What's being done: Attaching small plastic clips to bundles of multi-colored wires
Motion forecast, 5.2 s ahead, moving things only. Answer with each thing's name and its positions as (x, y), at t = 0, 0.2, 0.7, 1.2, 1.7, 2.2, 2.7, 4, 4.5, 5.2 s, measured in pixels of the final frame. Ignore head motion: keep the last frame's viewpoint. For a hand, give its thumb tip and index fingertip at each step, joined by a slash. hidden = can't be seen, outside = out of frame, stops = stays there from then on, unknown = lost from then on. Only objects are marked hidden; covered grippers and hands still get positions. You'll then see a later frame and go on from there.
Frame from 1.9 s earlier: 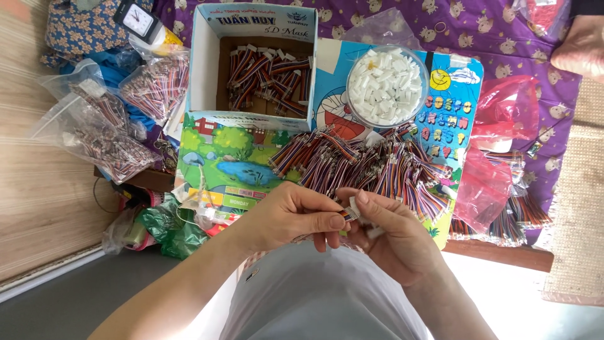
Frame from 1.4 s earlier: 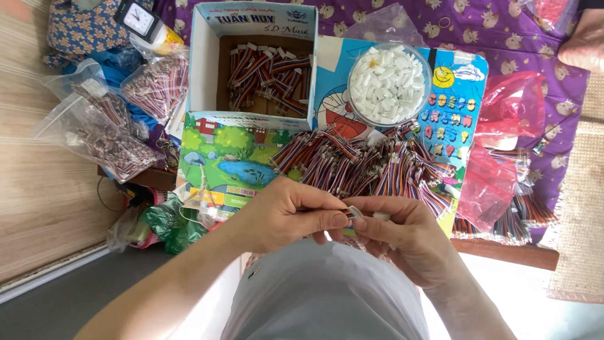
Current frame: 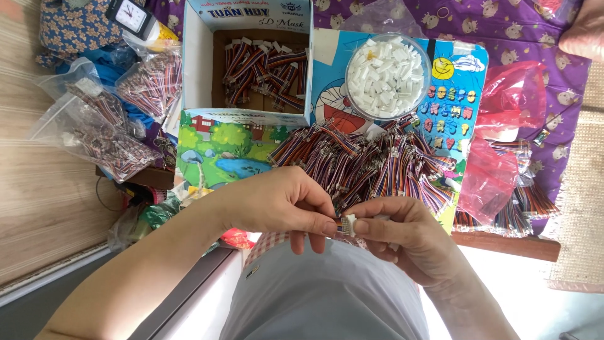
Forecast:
multi-colored wire bundle: (316, 229) (316, 226) (320, 217) (320, 212) (324, 209) (325, 209) (317, 191) (277, 60) stops
multi-colored wire bundle: hidden hidden hidden hidden hidden hidden hidden (289, 151) (319, 172) (330, 195)
small white plastic clip: (349, 224) (346, 221) (343, 210) (340, 208) (342, 203) (343, 204) (336, 188) (276, 38) stops
left hand: (337, 232)/(329, 242) (334, 227)/(328, 238) (336, 219)/(324, 235) (330, 213)/(317, 229) (340, 200)/(326, 221) (336, 206)/(302, 216) (326, 190)/(316, 212) (288, 164)/(288, 166) (321, 156)/(337, 154) (347, 187)/(353, 196)
right hand: (357, 229)/(348, 219) (353, 228)/(345, 216) (343, 218)/(342, 210) (341, 215)/(340, 203) (343, 213)/(341, 204) (342, 212)/(342, 203) (337, 198)/(335, 190) (314, 190)/(306, 203) (324, 208)/(331, 227) (369, 173)/(349, 164)

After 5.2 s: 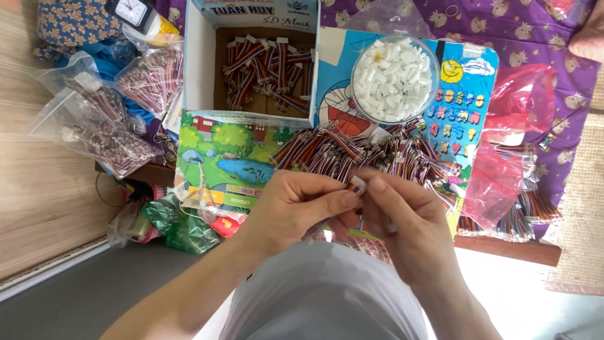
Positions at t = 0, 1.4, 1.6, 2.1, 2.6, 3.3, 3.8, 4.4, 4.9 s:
multi-colored wire bundle: (336, 206) (331, 228) (325, 234) (321, 232) (310, 228) (322, 223) (323, 225) (326, 213) (326, 211)
small white plastic clip: (358, 183) (361, 231) (366, 221) (360, 226) (357, 223) (352, 220) (353, 222) (348, 208) (349, 209)
left hand: (354, 201)/(360, 209) (352, 244)/(354, 251) (349, 246)/(338, 260) (347, 239)/(335, 248) (345, 231)/(335, 242) (341, 224)/(332, 237) (343, 231)/(333, 237) (338, 223)/(317, 230) (334, 209)/(314, 219)
right hand: (377, 184)/(356, 173) (367, 234)/(347, 222) (372, 222)/(356, 215) (366, 233)/(353, 217) (362, 230)/(357, 212) (353, 225)/(351, 213) (351, 228)/(349, 218) (348, 215)/(348, 207) (348, 216)/(347, 208)

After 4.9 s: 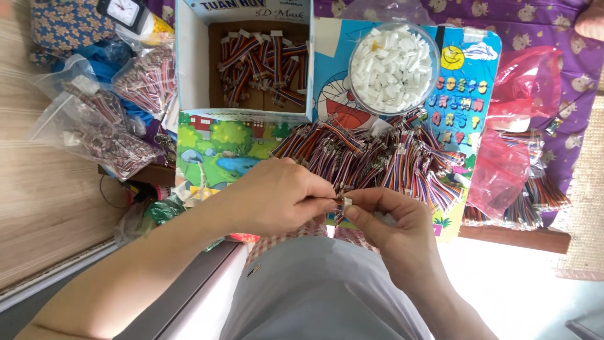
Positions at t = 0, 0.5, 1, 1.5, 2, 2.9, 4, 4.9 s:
multi-colored wire bundle: (325, 206) (312, 212) (321, 205) (271, 82) (252, 50) stops
multi-colored wire bundle: hidden hidden hidden hidden (288, 150) (326, 200) (327, 217) (316, 223)
small white plastic clip: (347, 203) (339, 210) (344, 201) (292, 83) (270, 60) stops
small white plastic clip: hidden hidden hidden hidden hidden hidden (350, 207) (366, 216)
left hand: (332, 204)/(312, 214) (330, 212)/(316, 232) (335, 203)/(317, 204) (283, 92)/(280, 80) (282, 167)/(274, 169) (347, 187)/(360, 195) (347, 229)/(352, 238) (350, 228)/(342, 242)
right hand: (347, 210)/(346, 202) (337, 218)/(335, 206) (345, 208)/(343, 199) (365, 176)/(355, 164) (353, 183)/(343, 180) (374, 190)/(353, 178) (361, 217)/(348, 202) (375, 224)/(361, 208)

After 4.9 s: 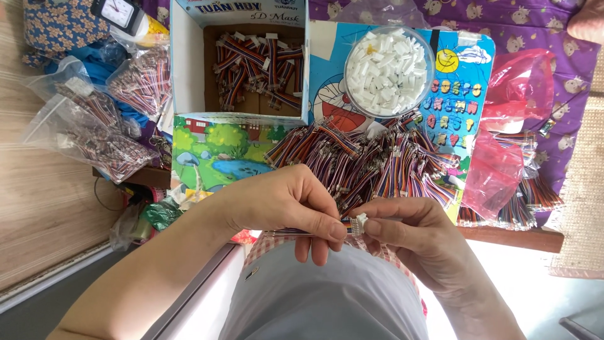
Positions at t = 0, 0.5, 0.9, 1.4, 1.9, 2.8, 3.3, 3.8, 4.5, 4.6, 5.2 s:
multi-colored wire bundle: (311, 229) (311, 233) (318, 234) (318, 228) (319, 228) (324, 217) (323, 210) (324, 210) (326, 204) (323, 200) (314, 194)
small white plastic clip: (361, 222) (360, 226) (357, 233) (353, 224) (347, 226) (351, 213) (351, 207) (349, 211) (350, 200) (348, 201) (335, 190)
left hand: (345, 235)/(337, 249) (344, 240)/(335, 252) (343, 247)/(339, 250) (342, 235)/(330, 243) (336, 231)/(330, 240) (337, 217)/(321, 233) (341, 218)/(327, 237) (333, 201)/(321, 209) (341, 197)/(334, 207) (339, 206)/(331, 210) (323, 199)/(320, 203)
right hand: (370, 230)/(356, 214) (370, 235)/(355, 220) (368, 235)/(355, 222) (355, 229)/(353, 221) (347, 232)/(348, 227) (351, 222)/(350, 210) (351, 215)/(350, 209) (351, 217)/(349, 204) (351, 207)/(349, 198) (349, 208)/(348, 202) (338, 202)/(333, 193)

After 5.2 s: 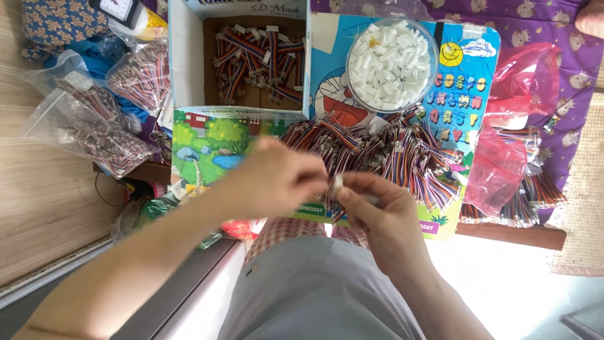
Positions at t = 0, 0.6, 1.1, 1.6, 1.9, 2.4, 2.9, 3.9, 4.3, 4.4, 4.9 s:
multi-colored wire bundle: hidden (289, 144) (329, 167) (331, 201) (329, 204) (328, 204) (323, 216) (319, 227) (320, 221) stops
small white plastic clip: hidden hidden hidden hidden hidden (354, 179) (348, 199) (357, 223) stops
left hand: (324, 192)/(322, 196) (282, 163)/(273, 164) (337, 189)/(337, 176) (349, 184)/(366, 180) (365, 195)/(360, 206) (352, 193)/(356, 199) (347, 221)/(354, 226) (343, 234)/(333, 244) (346, 231)/(334, 237) (346, 227)/(337, 236) (345, 232)/(334, 235)
right hand: (340, 195)/(334, 186) (352, 182)/(340, 180) (334, 192)/(327, 191) (380, 195)/(365, 182) (365, 174)/(360, 186) (373, 172)/(347, 168) (358, 211)/(349, 198) (365, 233)/(352, 214) (364, 225)/(355, 211) (362, 226)/(356, 209) (363, 226)/(354, 216)

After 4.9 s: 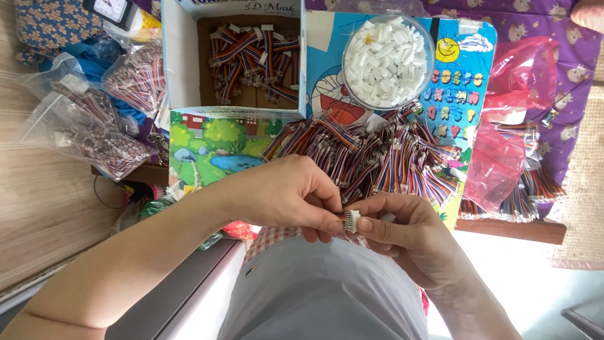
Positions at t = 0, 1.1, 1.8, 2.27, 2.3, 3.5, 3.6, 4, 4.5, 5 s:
multi-colored wire bundle: (318, 222) (324, 201) (319, 201) (324, 204) (323, 206) (249, 72) hidden hidden hidden hidden
small white plastic clip: (353, 220) (351, 197) (349, 199) (348, 202) (348, 205) (270, 64) hidden hidden hidden hidden
left hand: (342, 233)/(332, 236) (344, 210)/(334, 225) (344, 188)/(330, 212) (335, 207)/(317, 220) (334, 205)/(315, 218) (261, 83)/(253, 46) (266, 88)/(256, 76) (268, 156)/(265, 159) (329, 192)/(343, 181) (331, 166)/(346, 167)
right hand: (361, 226)/(351, 216) (352, 206)/(350, 198) (352, 209)/(350, 196) (350, 212)/(348, 202) (348, 212)/(347, 204) (366, 178)/(354, 168) (373, 175)/(360, 169) (345, 189)/(334, 183) (325, 194)/(320, 207) (335, 207)/(339, 222)

